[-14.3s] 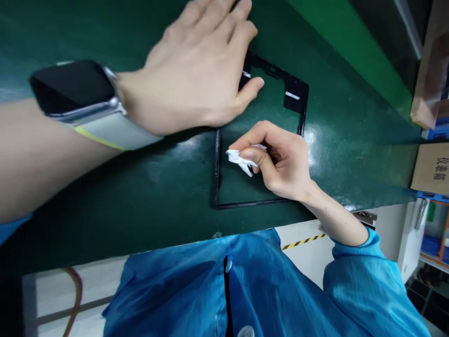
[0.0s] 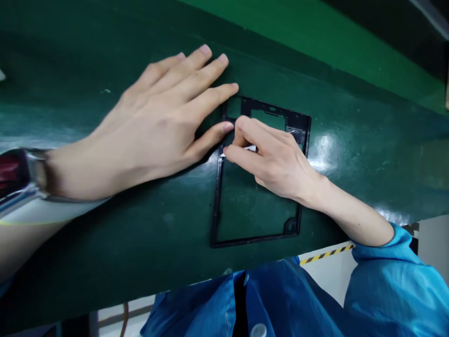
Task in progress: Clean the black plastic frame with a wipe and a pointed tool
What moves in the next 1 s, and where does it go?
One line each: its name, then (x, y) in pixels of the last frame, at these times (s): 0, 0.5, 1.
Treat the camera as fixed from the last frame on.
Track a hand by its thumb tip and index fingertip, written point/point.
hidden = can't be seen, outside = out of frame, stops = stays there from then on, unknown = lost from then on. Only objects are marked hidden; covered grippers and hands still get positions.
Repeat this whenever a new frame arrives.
black plastic frame: (260, 172) (236, 200) (239, 230)
white wipe with pointed tip: (239, 151) (247, 164) (263, 175)
left hand: (226, 134)/(235, 88) (211, 197)/(196, 182) (217, 185)/(228, 177)
right hand: (240, 137)/(234, 159) (268, 150)/(250, 167) (277, 169)/(266, 180)

